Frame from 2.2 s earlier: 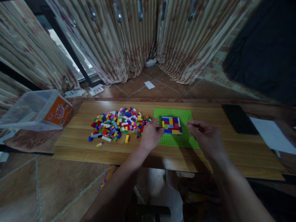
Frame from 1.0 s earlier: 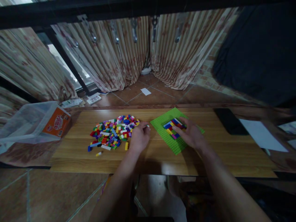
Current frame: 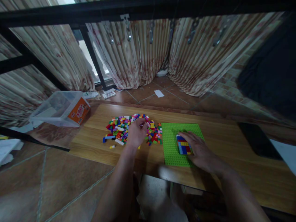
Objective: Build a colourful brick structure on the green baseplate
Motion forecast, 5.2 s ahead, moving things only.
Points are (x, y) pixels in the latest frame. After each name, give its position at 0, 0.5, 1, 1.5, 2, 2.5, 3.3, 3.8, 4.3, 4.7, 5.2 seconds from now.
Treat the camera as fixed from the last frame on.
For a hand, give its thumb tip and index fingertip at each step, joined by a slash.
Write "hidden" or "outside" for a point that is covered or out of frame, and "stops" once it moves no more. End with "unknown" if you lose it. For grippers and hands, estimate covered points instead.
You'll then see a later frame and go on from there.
lime green square brick: hidden hidden hidden hidden hidden (123, 123) (197, 124) (190, 127) (185, 130) (181, 132) (180, 132)
red square brick: hidden hidden hidden hidden hidden (109, 124) (166, 131) (168, 129) (174, 131) stops
left hand: (146, 124)/(147, 121) (139, 122)/(141, 119) (112, 115)/(112, 113) (73, 128)/(71, 127) (106, 129)/(108, 127) (107, 127)/(110, 125) (165, 134)/(168, 130) (167, 132)/(171, 129) (175, 135)/(176, 129) (173, 136)/(176, 129) (173, 135)/(176, 129)
right hand: (191, 153)/(178, 134) (180, 150)/(167, 133) (182, 150)/(174, 134) (131, 136)/(129, 133) (115, 125)/(116, 122) (120, 128)/(122, 124) (199, 125)/(199, 123) (184, 131)/(183, 128) (180, 135)/(179, 130) (183, 136)/(179, 131) (182, 135)/(178, 131)

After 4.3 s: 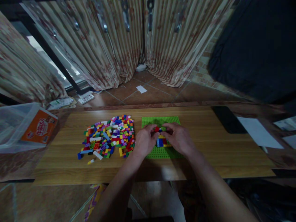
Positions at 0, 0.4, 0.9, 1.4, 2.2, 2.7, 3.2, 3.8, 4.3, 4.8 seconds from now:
lime green square brick: (166, 126) (163, 129) (163, 129) (162, 129) (158, 130) stops
red square brick: (157, 129) (158, 129) (158, 130) (157, 130) (148, 126) (152, 126) (151, 129) (158, 127) (168, 127) (155, 127)
left hand: (158, 133)/(158, 126) (156, 134)/(158, 126) (156, 133)/(158, 126) (156, 134)/(160, 126) (151, 128)/(151, 127) (152, 129)/(153, 126) (152, 132)/(153, 129) (157, 133)/(160, 127) (153, 133)/(155, 126) (155, 127)/(158, 128)
right hand: (162, 132)/(161, 127) (165, 132)/(161, 128) (165, 131)/(161, 128) (165, 132)/(161, 127) (159, 132)/(158, 128) (158, 133)/(158, 129) (158, 133)/(157, 129) (157, 131)/(158, 126) (169, 128)/(166, 125) (155, 130)/(157, 129)

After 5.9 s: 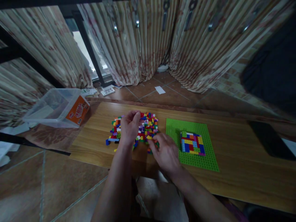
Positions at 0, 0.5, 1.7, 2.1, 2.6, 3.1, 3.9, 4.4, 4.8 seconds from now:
red square brick: (141, 115) (168, 130) hidden hidden hidden hidden (199, 132) (191, 133) (191, 133)
narrow yellow brick: (158, 141) (194, 130) (188, 134) stops
left hand: (142, 113)/(142, 114) (168, 127)/(170, 129) (181, 138)/(184, 134) (180, 138)/(185, 134) (181, 139)/(186, 134) (179, 135)/(180, 130) (184, 133)/(184, 130) (183, 136)/(184, 129) (182, 135)/(184, 128)
right hand: (151, 140)/(152, 142) (197, 131)/(195, 129) (189, 137)/(187, 133) (189, 137)/(187, 130) (188, 137)/(185, 133) (191, 135)/(189, 129) (198, 134)/(194, 132) (191, 135)/(188, 133) (191, 136)/(187, 134)

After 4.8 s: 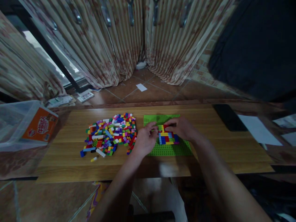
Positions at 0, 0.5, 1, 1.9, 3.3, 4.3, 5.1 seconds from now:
small purple brick: hidden hidden hidden hidden (152, 130) (173, 125) (169, 128)
left hand: (157, 131)/(158, 124) (140, 123)/(141, 119) (114, 120)/(113, 117) (105, 122)/(106, 119) (145, 127)/(146, 125) (149, 130)/(148, 134) (151, 131)/(150, 134)
right hand: (166, 129)/(163, 128) (174, 122)/(173, 116) (147, 140)/(143, 140) (135, 141)/(133, 138) (150, 131)/(150, 127) (175, 126)/(173, 126) (171, 129)/(170, 129)

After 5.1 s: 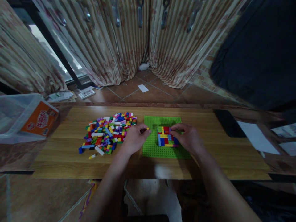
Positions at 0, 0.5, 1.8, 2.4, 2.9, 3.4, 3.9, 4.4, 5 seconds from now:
small green and orange brick: (128, 153) (128, 153) (128, 153) (128, 153) (133, 146) (140, 139) (146, 132) stops
left hand: (151, 131)/(150, 134) (151, 131)/(149, 134) (137, 124)/(137, 129) (123, 125)/(123, 129) (125, 134)/(124, 135) (142, 136)/(142, 140) (146, 134)/(146, 137) (146, 131)/(147, 135) (146, 132)/(145, 138)
right hand: (171, 131)/(170, 130) (170, 131)/(168, 129) (174, 121)/(173, 122) (131, 153)/(129, 152) (131, 148)/(131, 147) (140, 139)/(139, 136) (145, 134)/(146, 134) (146, 132)/(147, 132) (144, 134)/(146, 134)

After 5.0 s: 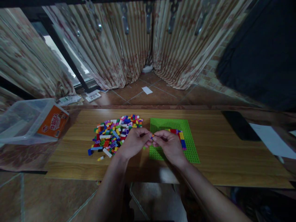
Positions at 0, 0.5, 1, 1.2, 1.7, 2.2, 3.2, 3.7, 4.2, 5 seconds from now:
small green and orange brick: (153, 135) (169, 128) (181, 130) (180, 130) (181, 132) (178, 130) (178, 130) hidden hidden hidden
left hand: (154, 135)/(153, 140) (156, 132)/(153, 138) (155, 133)/(154, 138) (155, 134)/(154, 138) (154, 134)/(155, 138) (154, 134)/(155, 138) (155, 135)/(156, 138) (147, 126)/(147, 128) (137, 120)/(138, 122) (134, 122)/(136, 123)
right hand: (152, 137)/(153, 136) (171, 129)/(169, 129) (182, 130)/(181, 131) (181, 129)/(181, 131) (181, 132)/(182, 132) (180, 129)/(177, 131) (180, 130)/(176, 131) (193, 120)/(186, 123) (172, 130)/(168, 132) (143, 151)/(141, 147)

